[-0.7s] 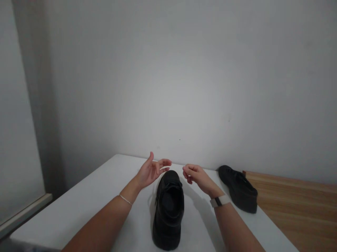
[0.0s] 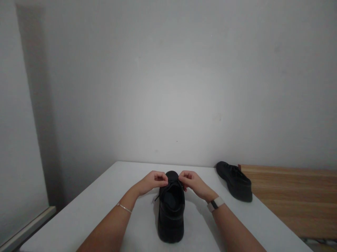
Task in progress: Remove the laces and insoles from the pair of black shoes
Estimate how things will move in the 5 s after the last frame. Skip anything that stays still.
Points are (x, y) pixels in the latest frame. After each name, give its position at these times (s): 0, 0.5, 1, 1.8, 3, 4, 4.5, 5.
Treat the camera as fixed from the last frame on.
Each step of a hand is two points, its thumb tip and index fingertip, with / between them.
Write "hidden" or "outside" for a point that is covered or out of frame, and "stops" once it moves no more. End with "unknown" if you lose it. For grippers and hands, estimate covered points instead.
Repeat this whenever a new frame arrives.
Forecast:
left hand: (170, 184)/(167, 184) (167, 177)/(165, 173) (164, 176)/(165, 170) (158, 184)/(163, 161) (164, 185)/(162, 185) (163, 177)/(162, 171) (164, 180)/(164, 177) (164, 183)/(161, 185)
right hand: (177, 177)/(180, 182) (183, 176)/(183, 178) (182, 175)/(180, 174) (188, 179)/(182, 169) (173, 181)/(176, 182) (181, 175)/(181, 172) (181, 179)/(179, 175) (180, 181)/(181, 182)

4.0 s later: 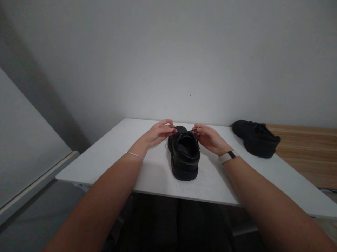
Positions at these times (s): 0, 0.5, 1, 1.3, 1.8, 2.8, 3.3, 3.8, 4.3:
black shoelace: (184, 133) (184, 133) (183, 133) (184, 131) (186, 129) (178, 135) (177, 134) (178, 132) (178, 130)
left hand: (175, 130)/(173, 125) (176, 134)/(175, 131) (175, 136)/(172, 138) (168, 124)/(169, 126) (167, 120)/(169, 122) (179, 133)/(176, 134) (179, 127)/(176, 128) (178, 128)/(175, 131) (179, 133)/(176, 132)
right hand: (196, 130)/(196, 127) (195, 133)/(193, 130) (195, 135)/(194, 136) (204, 126)/(202, 128) (207, 124)/(204, 124) (194, 132)/(193, 135) (200, 124)/(201, 128) (196, 131)/(197, 133) (195, 132)/(196, 131)

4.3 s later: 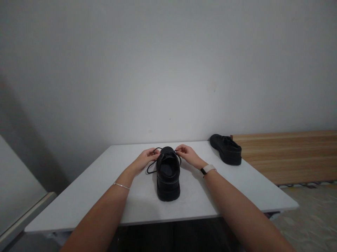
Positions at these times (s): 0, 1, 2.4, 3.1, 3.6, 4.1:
black shoelace: (161, 152) (162, 152) (174, 149) stops
right hand: (175, 152)/(177, 151) (179, 153)/(182, 154) (184, 146)/(181, 145) (180, 147)/(178, 140) (174, 152)/(175, 153) (173, 151)/(176, 154)

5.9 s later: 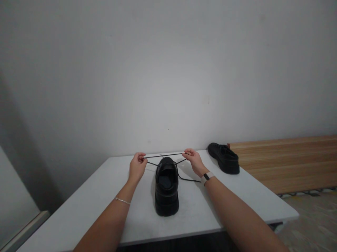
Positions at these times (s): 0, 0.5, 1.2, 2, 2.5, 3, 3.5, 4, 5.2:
black shoelace: (165, 155) (173, 161) (127, 142) (62, 186) (86, 197) (80, 205) stops
gray insole: hidden hidden hidden hidden hidden hidden (161, 168) (162, 164) (84, 205)
left hand: (147, 159)/(145, 155) (157, 166)/(154, 169) (122, 141)/(124, 143) (107, 162)/(103, 170) (109, 195)/(108, 184) (110, 197)/(110, 188) (110, 196)/(109, 188) (109, 195)/(108, 188) (84, 212)/(80, 200)
right hand: (182, 154)/(185, 152) (194, 145)/(196, 147) (176, 144)/(176, 143) (170, 181)/(170, 189) (169, 189)/(167, 186) (168, 185)/(165, 184) (163, 167)/(165, 170) (167, 148)/(171, 155) (172, 202)/(166, 187)

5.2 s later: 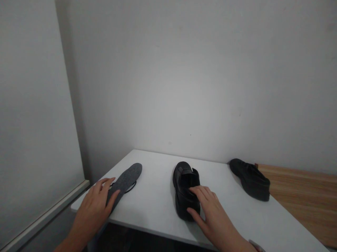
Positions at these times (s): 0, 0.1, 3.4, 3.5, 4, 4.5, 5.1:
black leather shoe: (186, 190) (186, 190) (133, 160) stops
black leather shoe: (250, 180) (250, 180) (187, 190) stops
black shoelace: (249, 167) (249, 167) (249, 167) (249, 167) (188, 173) (188, 175) (192, 171)
right hand: (193, 207)/(188, 191) (191, 207)/(188, 195) (190, 194)/(189, 190) (198, 176)/(196, 176) (193, 177)/(194, 173) (192, 182)/(191, 174) (207, 161)/(205, 166)

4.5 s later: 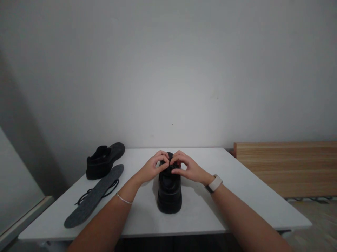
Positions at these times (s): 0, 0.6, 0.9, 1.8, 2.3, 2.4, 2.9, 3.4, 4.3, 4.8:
left hand: (171, 164)/(170, 167) (166, 162)/(164, 169) (150, 146)/(156, 161) (163, 158)/(160, 159) (159, 154)/(160, 159) (163, 158)/(161, 161) (164, 158)/(160, 160) (159, 153)/(157, 154) (164, 160)/(162, 161) (163, 158)/(160, 159)
right hand: (172, 173)/(171, 165) (187, 149)/(186, 153) (185, 151)/(183, 157) (177, 158)/(178, 159) (180, 156)/(177, 159) (177, 161)/(176, 161) (176, 158)/(178, 160) (186, 151)/(185, 152) (175, 161)/(177, 162) (176, 159)/(179, 160)

